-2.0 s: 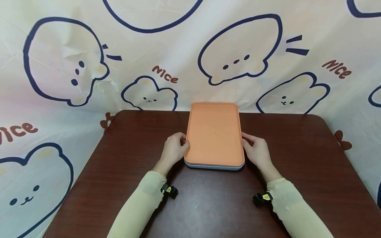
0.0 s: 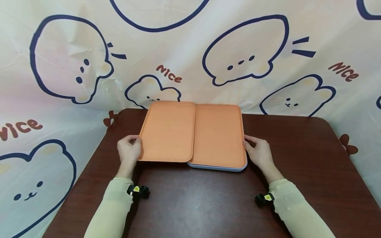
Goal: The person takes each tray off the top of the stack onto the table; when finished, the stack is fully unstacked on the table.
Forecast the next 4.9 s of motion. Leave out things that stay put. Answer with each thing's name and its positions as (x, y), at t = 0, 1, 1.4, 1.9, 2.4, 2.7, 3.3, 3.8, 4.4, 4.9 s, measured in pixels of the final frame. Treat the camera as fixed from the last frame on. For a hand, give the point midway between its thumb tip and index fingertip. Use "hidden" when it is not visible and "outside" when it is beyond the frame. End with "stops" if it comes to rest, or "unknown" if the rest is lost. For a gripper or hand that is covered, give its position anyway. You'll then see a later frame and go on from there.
orange plastic tray: (168, 130) (143, 132) stops
orange plastic tray: (217, 134) (217, 134) (217, 134) (217, 134) (217, 134) (217, 134) (218, 134) (210, 134) (200, 133) (193, 133)
left hand: (136, 138) (112, 140) (112, 141) (124, 129) (162, 133) (180, 137) (186, 139) (179, 139) (169, 139) (162, 138)
right hand: (241, 138) (241, 138) (240, 138) (240, 138) (241, 139) (241, 139) (240, 139) (233, 138) (222, 137) (214, 137)

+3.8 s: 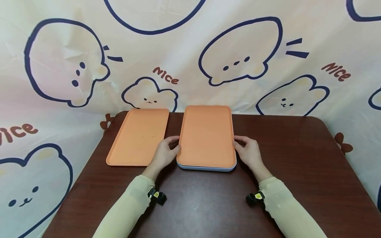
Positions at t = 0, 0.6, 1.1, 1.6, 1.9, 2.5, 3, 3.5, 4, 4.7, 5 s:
orange plastic tray: (207, 135) (197, 135) (191, 134) (187, 134) (187, 134) (187, 134) (191, 134) (204, 134) (209, 134) (233, 136) (241, 137)
left hand: (177, 141) (166, 141) (159, 140) stops
right hand: (230, 139) (219, 138) (212, 138) (209, 137) (208, 138) (208, 138) (214, 136) (226, 138) (232, 137) (256, 140) (265, 141)

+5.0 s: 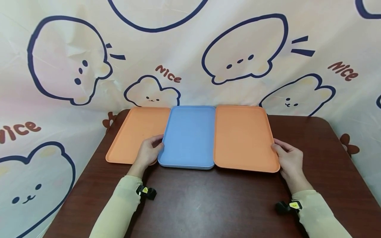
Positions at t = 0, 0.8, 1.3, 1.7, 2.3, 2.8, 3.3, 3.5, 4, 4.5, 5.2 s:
blue plastic tray: (189, 135) (189, 135) (189, 135) (189, 135) (189, 135) (189, 135) (193, 135) (195, 134) (203, 133) (234, 133) (270, 137)
right hand: (268, 141) (268, 144) (268, 140) (248, 137) (219, 137) (210, 138) (215, 137) (217, 136) (227, 136) (259, 137) (298, 142)

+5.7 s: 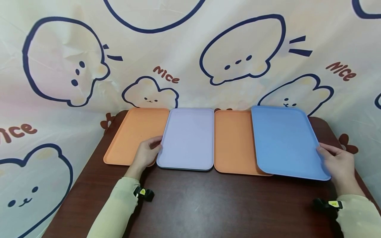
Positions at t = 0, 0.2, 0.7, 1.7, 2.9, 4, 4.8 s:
blue plastic tray: (286, 140) (291, 142) (298, 143) stops
right hand: (317, 145) (323, 145) (331, 146) (333, 148) (243, 140) (210, 148) (215, 149)

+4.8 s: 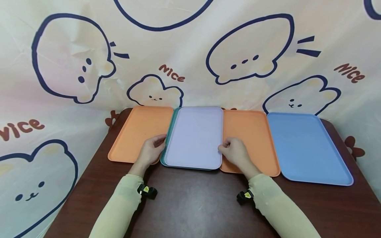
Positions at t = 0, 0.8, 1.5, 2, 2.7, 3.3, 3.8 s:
lavender plastic tray: (196, 136) (215, 135) (227, 144) (232, 157) (226, 186) (223, 200) (221, 207)
right hand: (220, 149) (239, 140) (252, 137) (254, 141) (242, 156) (234, 168) (230, 174)

